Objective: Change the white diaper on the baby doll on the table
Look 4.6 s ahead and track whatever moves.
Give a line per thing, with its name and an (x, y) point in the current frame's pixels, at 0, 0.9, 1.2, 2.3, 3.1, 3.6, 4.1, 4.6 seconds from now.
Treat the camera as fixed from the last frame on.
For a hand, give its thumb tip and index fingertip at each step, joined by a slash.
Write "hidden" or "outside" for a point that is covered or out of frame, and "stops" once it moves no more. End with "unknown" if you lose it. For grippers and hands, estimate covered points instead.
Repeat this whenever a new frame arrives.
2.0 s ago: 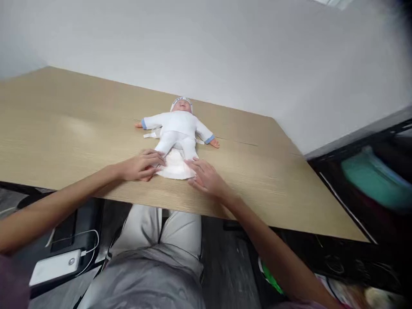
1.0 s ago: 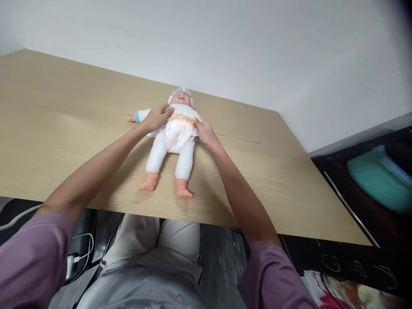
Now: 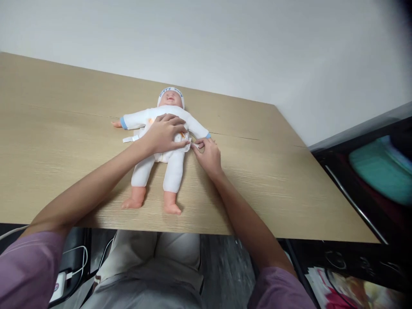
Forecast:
white diaper with orange print: (167, 148) (169, 144) (166, 144) (164, 141) (159, 145) (159, 147) (160, 146) (163, 146)
left hand: (189, 143)/(188, 136) (186, 147)/(188, 132) (185, 146)/(187, 133) (151, 118)/(147, 128) (134, 140)/(125, 142) (147, 125)/(141, 131) (150, 113)/(147, 115) (153, 125)/(148, 124)
right hand: (193, 144)/(195, 145) (189, 135)/(194, 142) (179, 131)/(184, 134) (183, 147)/(176, 131) (142, 132)/(142, 121) (142, 135)/(147, 115) (149, 124)/(147, 113) (158, 125)/(150, 112)

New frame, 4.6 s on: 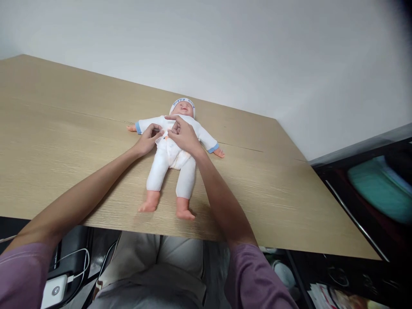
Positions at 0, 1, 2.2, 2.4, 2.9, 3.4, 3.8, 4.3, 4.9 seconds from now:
left hand: (166, 132)/(161, 130) (176, 165)/(165, 164) (172, 164)/(161, 150) (173, 164)/(165, 153) (176, 156)/(167, 160) (175, 155)/(168, 156) (176, 157)/(168, 156) (176, 157)/(171, 157) (174, 153)/(170, 154)
right hand: (172, 132)/(165, 119) (178, 164)/(181, 165) (182, 165)/(182, 162) (180, 166)/(179, 162) (173, 172)/(174, 162) (183, 162)/(193, 159) (182, 160)/(186, 165) (182, 161)/(184, 167) (183, 162)/(187, 164)

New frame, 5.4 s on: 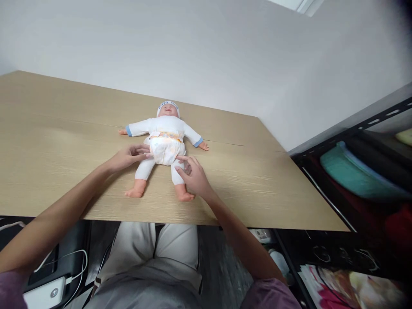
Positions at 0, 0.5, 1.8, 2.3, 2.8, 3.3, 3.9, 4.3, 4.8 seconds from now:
baby doll in white outfit: (166, 138) (167, 140) outside (166, 301) outside outside outside outside outside
white diaper with orange print: (165, 149) (165, 149) (165, 149) (165, 149) (191, 297) outside outside outside (205, 282)
left hand: (152, 156)/(154, 152) (147, 134)/(142, 122) outside outside/(119, 290) outside/(198, 304) outside (201, 306)/(203, 290) (207, 299)/(207, 271) outside/(209, 298)
right hand: (177, 167)/(177, 159) (189, 138)/(194, 128) (196, 261)/(183, 248) (185, 254)/(181, 249) (188, 259)/(185, 254) (185, 272)/(177, 263) outside outside unknown

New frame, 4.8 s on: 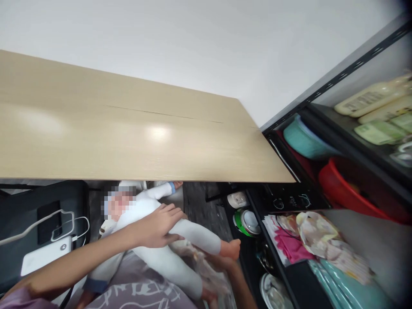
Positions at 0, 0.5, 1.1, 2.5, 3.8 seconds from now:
baby doll in white outfit: (148, 230) (148, 233) (147, 235) (163, 169) (156, 118)
white diaper with orange print: (188, 224) (179, 197) (185, 220) stops
left hand: (184, 240)/(187, 225) (179, 251)/(183, 235) (173, 267)/(182, 256) (133, 154)/(125, 150) (139, 112)/(132, 102)

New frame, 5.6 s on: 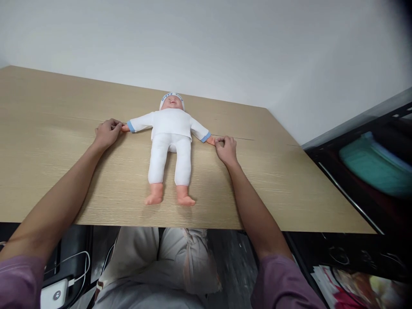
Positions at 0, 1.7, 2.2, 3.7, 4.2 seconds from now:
baby doll in white outfit: (171, 134) (171, 138) (171, 138) (175, 137) (174, 122)
white diaper with orange print: (198, 262) (188, 275) (171, 266) (169, 232) (170, 233)
left hand: (121, 124)/(121, 126) outside/(181, 308) unknown
right hand: (216, 141)/(217, 142) outside/(211, 300) (198, 269)/(208, 254) (160, 231)/(160, 206) (157, 202)/(159, 180)

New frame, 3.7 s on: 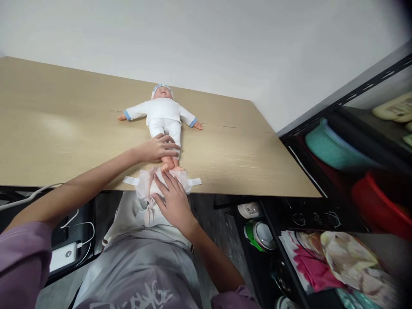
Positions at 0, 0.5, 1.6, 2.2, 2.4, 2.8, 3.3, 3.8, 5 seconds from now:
baby doll in white outfit: (164, 119) (161, 105) (157, 103) (161, 113) (159, 115) stops
white diaper with orange print: (161, 199) (161, 200) hidden (161, 150) (161, 150) (161, 150) (161, 150) (164, 127) (163, 129)
left hand: (170, 160)/(177, 159) (175, 123)/(182, 114) (167, 128)/(174, 119) (145, 147)/(150, 141) (140, 155)/(148, 147) (135, 151)/(150, 150) (149, 163)/(154, 148) (149, 116)/(145, 122) (164, 106)/(164, 107)
right hand: (152, 195)/(153, 176) (151, 175)/(152, 158) unknown

